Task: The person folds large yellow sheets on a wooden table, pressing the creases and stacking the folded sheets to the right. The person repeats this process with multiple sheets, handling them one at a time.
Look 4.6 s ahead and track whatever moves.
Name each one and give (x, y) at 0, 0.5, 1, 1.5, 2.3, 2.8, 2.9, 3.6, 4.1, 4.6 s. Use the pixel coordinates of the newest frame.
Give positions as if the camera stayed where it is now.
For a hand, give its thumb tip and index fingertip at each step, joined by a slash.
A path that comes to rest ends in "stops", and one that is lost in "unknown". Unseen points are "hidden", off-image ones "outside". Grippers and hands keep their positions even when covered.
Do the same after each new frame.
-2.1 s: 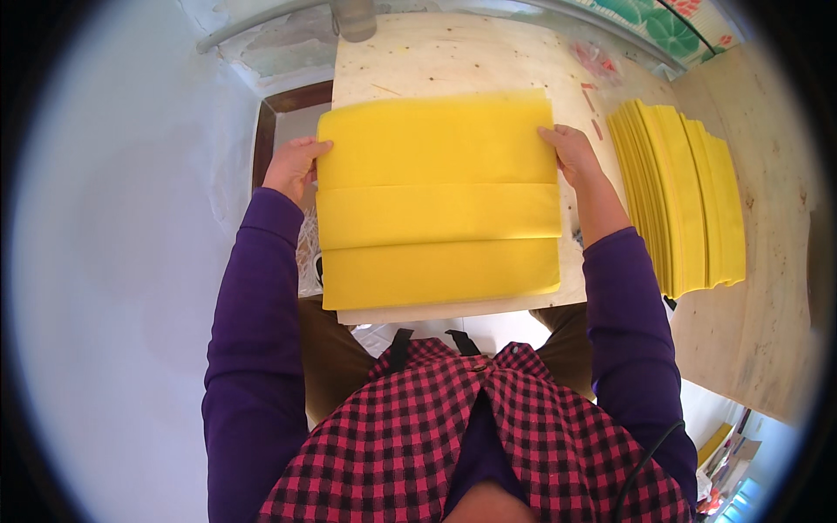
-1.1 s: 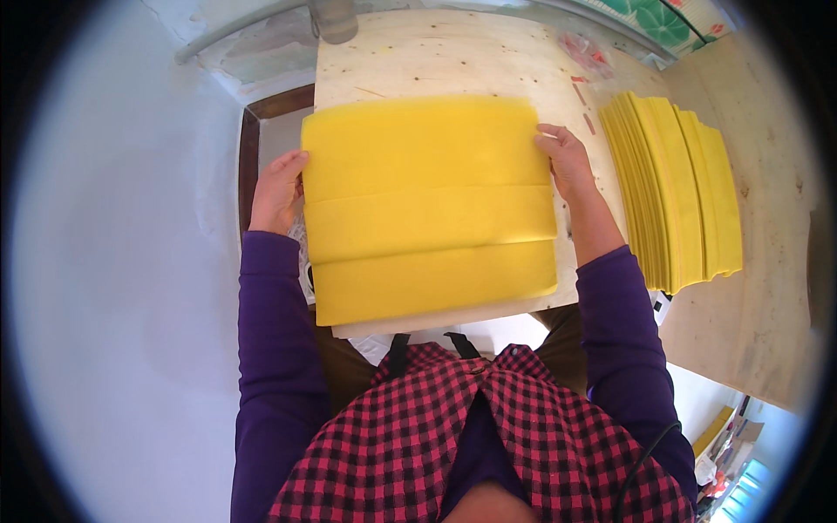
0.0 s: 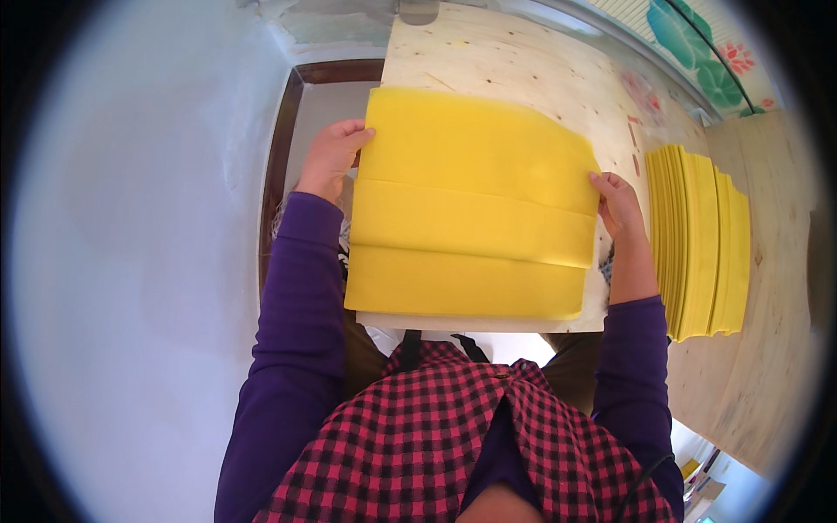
yellow sheet: (476, 180) (476, 179) (476, 180) (478, 181) (479, 200) stops
left hand: (371, 129)/(379, 129) (373, 130)/(381, 130) (372, 130)/(380, 128) (376, 123)/(379, 120) (364, 138)/(370, 132) (358, 161)/(368, 157) stops
right hand: (592, 171)/(596, 181) (590, 175)/(595, 183) (591, 177)/(594, 168) (592, 164)/(591, 161) (596, 179)/(596, 174) (597, 199)/(596, 193) (598, 202)/(598, 193) (600, 192)/(596, 185) (600, 195)/(596, 186) (569, 152)/(567, 136)

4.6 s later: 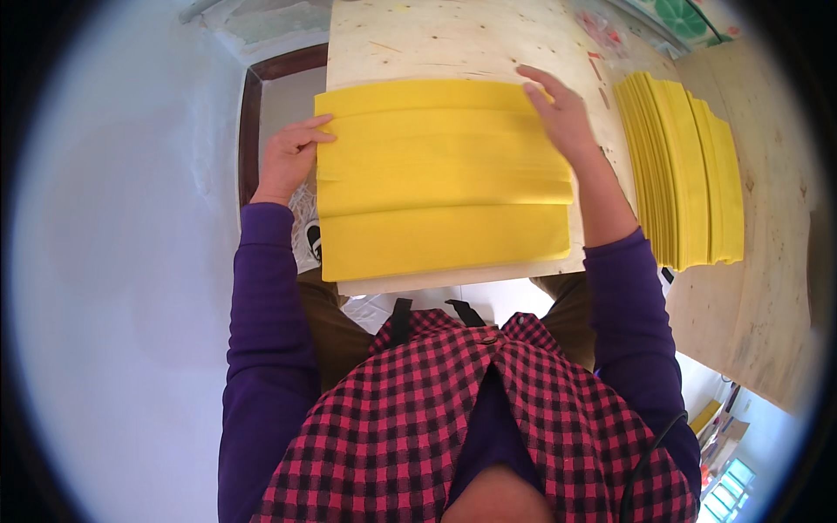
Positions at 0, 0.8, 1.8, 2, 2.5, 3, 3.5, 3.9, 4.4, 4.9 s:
yellow sheet: (442, 158) hidden (443, 152) (449, 154) (449, 148) (444, 146) (443, 148) (447, 148) (442, 144) (459, 142)
left hand: (313, 141)/(330, 135) (281, 123)/(293, 112) (411, 131)/(380, 97) (410, 131)/(380, 97) (408, 130)/(378, 96) (498, 139)/(479, 99) (377, 130)/(338, 104) (379, 131)/(337, 105) unknown

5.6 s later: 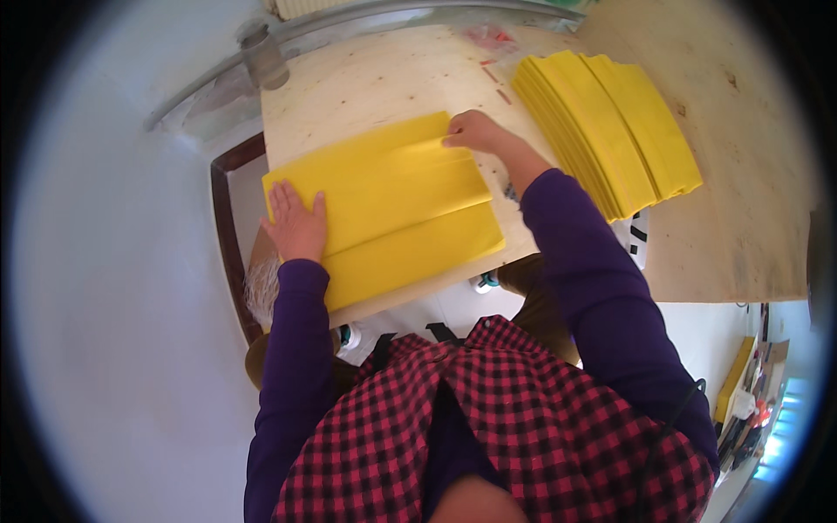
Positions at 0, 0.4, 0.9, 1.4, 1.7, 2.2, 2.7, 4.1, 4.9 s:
yellow sheet: (382, 186) (382, 185) (413, 190) (459, 232) (486, 243) (577, 171) (602, 136) (598, 150) (596, 142)
right hand: (444, 147)/(453, 137) (452, 140)/(453, 143) (468, 138)/(470, 136) (541, 203)/(540, 200) (578, 248)/(580, 242) (647, 241)/(646, 238) (652, 200)/(651, 198) (652, 229)/(640, 236) (615, 248)/(618, 254)

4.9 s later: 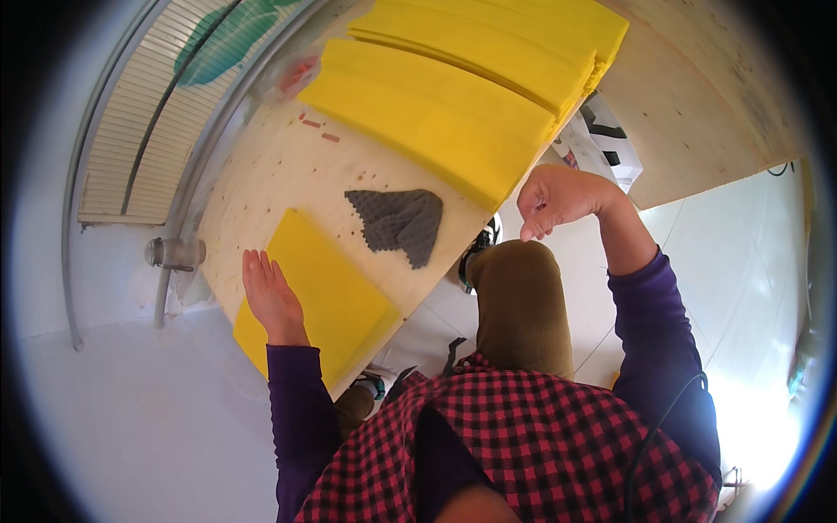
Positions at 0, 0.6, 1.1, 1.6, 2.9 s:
gray textured cloth: (398, 221) (398, 221) (389, 226) (393, 207) (384, 200)
left hand: (250, 263)/(246, 249) (263, 260)/(263, 242) (251, 352)/(248, 335) (257, 406)/(252, 393) (267, 391)/(259, 379)
right hand: (519, 240)/(541, 231) (533, 281)/(551, 273) (417, 233)/(400, 215) (394, 200)/(412, 195) (380, 242)/(375, 227)

